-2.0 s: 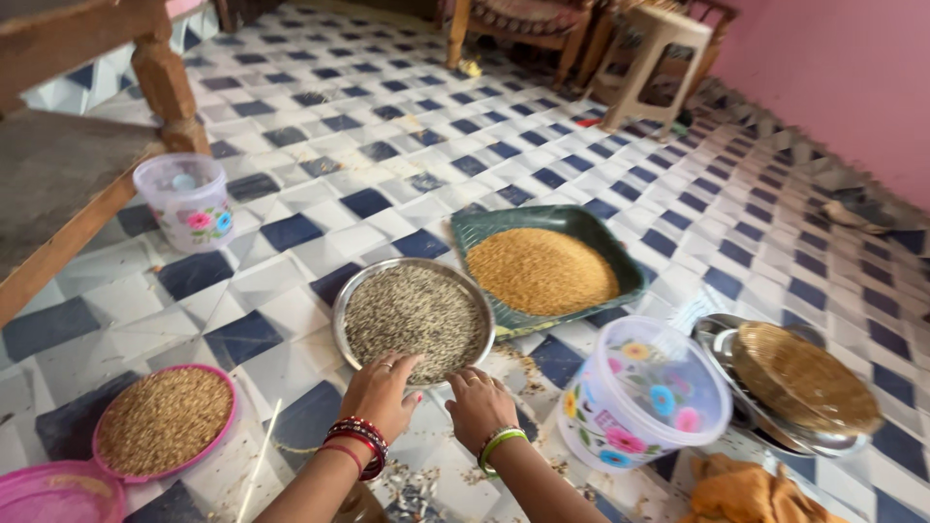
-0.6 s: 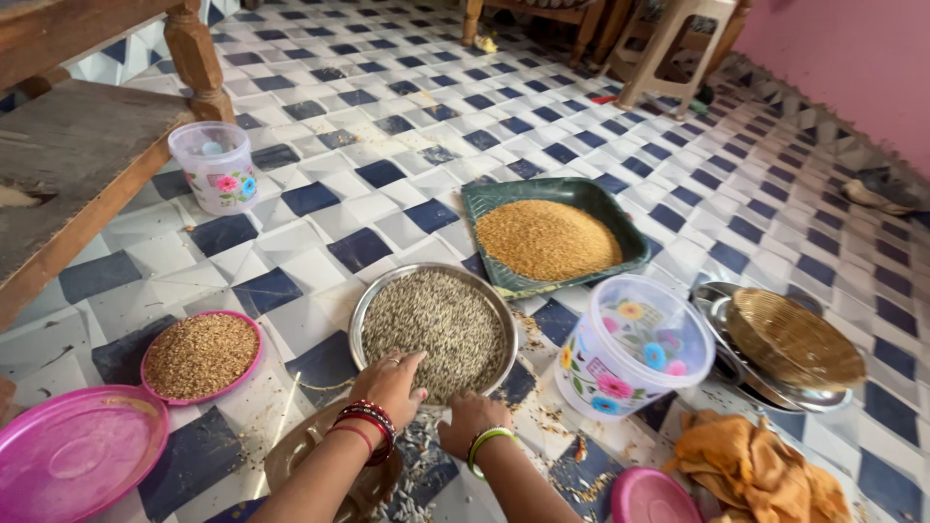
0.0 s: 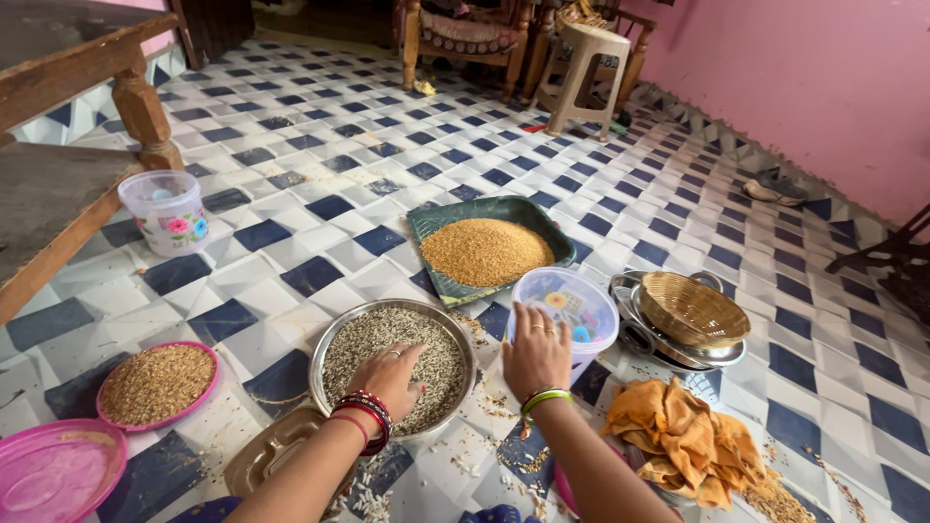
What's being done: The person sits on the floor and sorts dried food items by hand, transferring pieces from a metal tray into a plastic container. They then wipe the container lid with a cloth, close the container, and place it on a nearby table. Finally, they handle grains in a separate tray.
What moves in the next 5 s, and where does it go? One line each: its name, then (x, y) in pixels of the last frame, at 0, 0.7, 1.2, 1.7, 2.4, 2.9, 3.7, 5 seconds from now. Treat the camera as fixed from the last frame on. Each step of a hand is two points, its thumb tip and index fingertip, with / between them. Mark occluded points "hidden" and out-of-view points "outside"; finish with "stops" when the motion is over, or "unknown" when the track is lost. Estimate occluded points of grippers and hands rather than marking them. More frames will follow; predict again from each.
large clear floral plastic container: (564, 323) (583, 365) (607, 368) stops
handful of black and white lentils: hidden hidden hidden hidden (391, 343) (406, 312) (608, 374) hidden
left hand: (422, 386)/(421, 344) (457, 408)/(457, 368) (421, 395)/(415, 365) (381, 335)/(381, 337) (349, 325)/(385, 316) (356, 284)/(401, 279) (580, 328)/(600, 338) (360, 331)/(377, 343)
right hand: (506, 342)/(518, 301) (603, 392)/(584, 368) (500, 369)/(507, 338) (399, 351)/(406, 335) (418, 322)/(401, 317) (433, 288)/(416, 278) (622, 365)/(609, 358) (425, 346)/(421, 339)

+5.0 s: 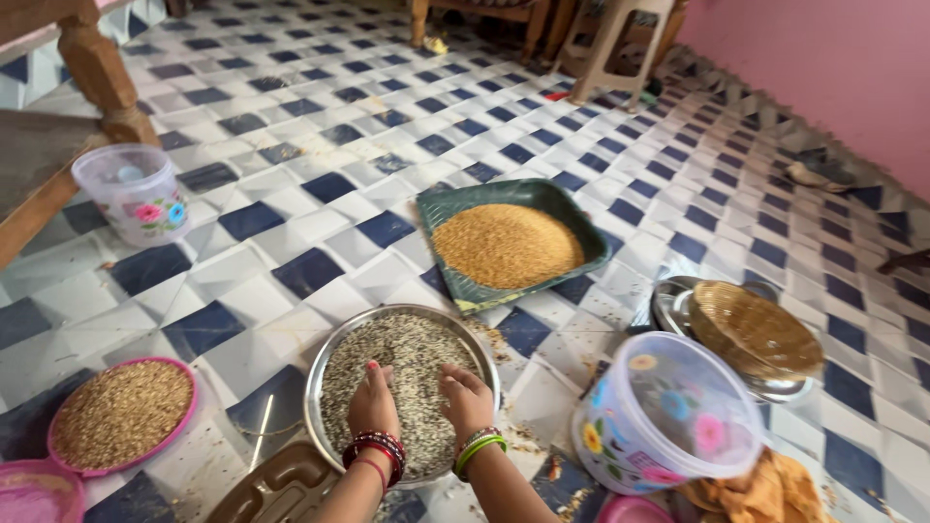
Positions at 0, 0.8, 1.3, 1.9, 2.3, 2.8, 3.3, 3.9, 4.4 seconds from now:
handful of black and white lentils: hidden (402, 362) (415, 343) (609, 355) (676, 398) hidden hidden hidden hidden
left hand: (372, 364)/(390, 372) (373, 345)/(392, 340) (374, 317)/(402, 312) (574, 309)/(602, 313) (648, 351)/(677, 359) (658, 355)/(678, 366) (513, 316)/(534, 324) (334, 369)/(350, 372) (366, 354)/(375, 352)
right hand: (448, 379)/(442, 368) (418, 338)/(409, 330) (445, 317)/(427, 308) (645, 334)/(630, 320) (707, 381)/(689, 367) (700, 377)/(681, 368) (550, 330)/(540, 323) (389, 437)/(374, 435) (408, 375)/(410, 360)

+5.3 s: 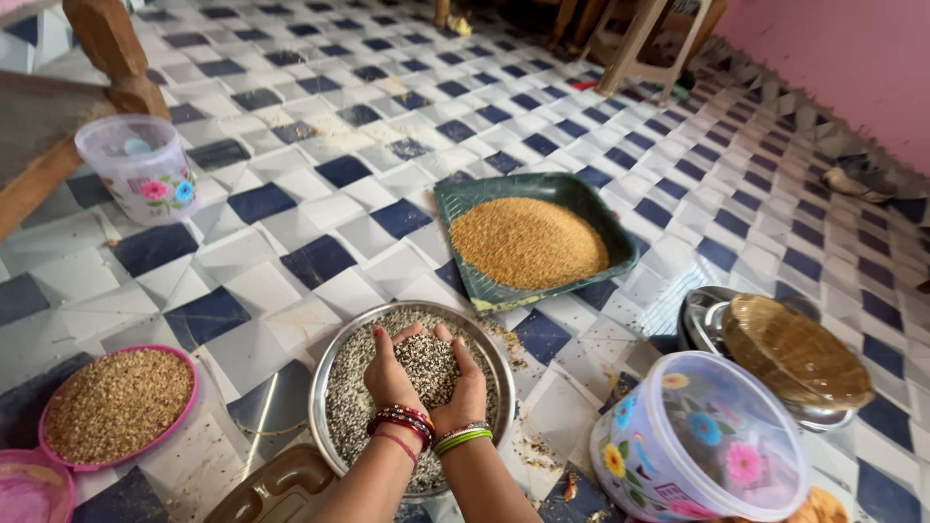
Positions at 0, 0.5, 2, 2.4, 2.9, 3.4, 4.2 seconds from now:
handful of black and white lentils: (427, 368) (582, 361) hidden hidden hidden hidden hidden
handful of black and white lentils: hidden hidden hidden hidden hidden (411, 386) (559, 369)
left hand: (375, 330)/(416, 327) (536, 306)/(577, 311) (549, 343)/(552, 345) (357, 370)/(398, 374) (364, 356)/(383, 358) (351, 365)/(397, 354) (500, 317)/(556, 323)
right hand: (459, 339)/(439, 326) (622, 331)/(600, 313) (574, 355)/(568, 339) (436, 449)/(415, 439) (440, 388)/(432, 363) (446, 364)/(427, 363) (597, 342)/(579, 325)

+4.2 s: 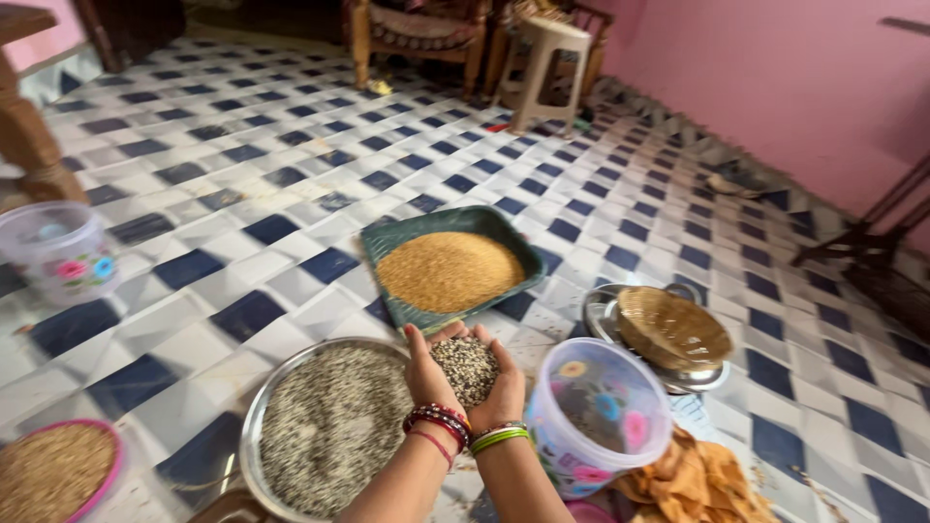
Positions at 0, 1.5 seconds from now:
left hand: (406, 330)/(456, 328) (373, 364)/(404, 375)
right hand: (496, 340)/(479, 327) (418, 394)/(412, 388)

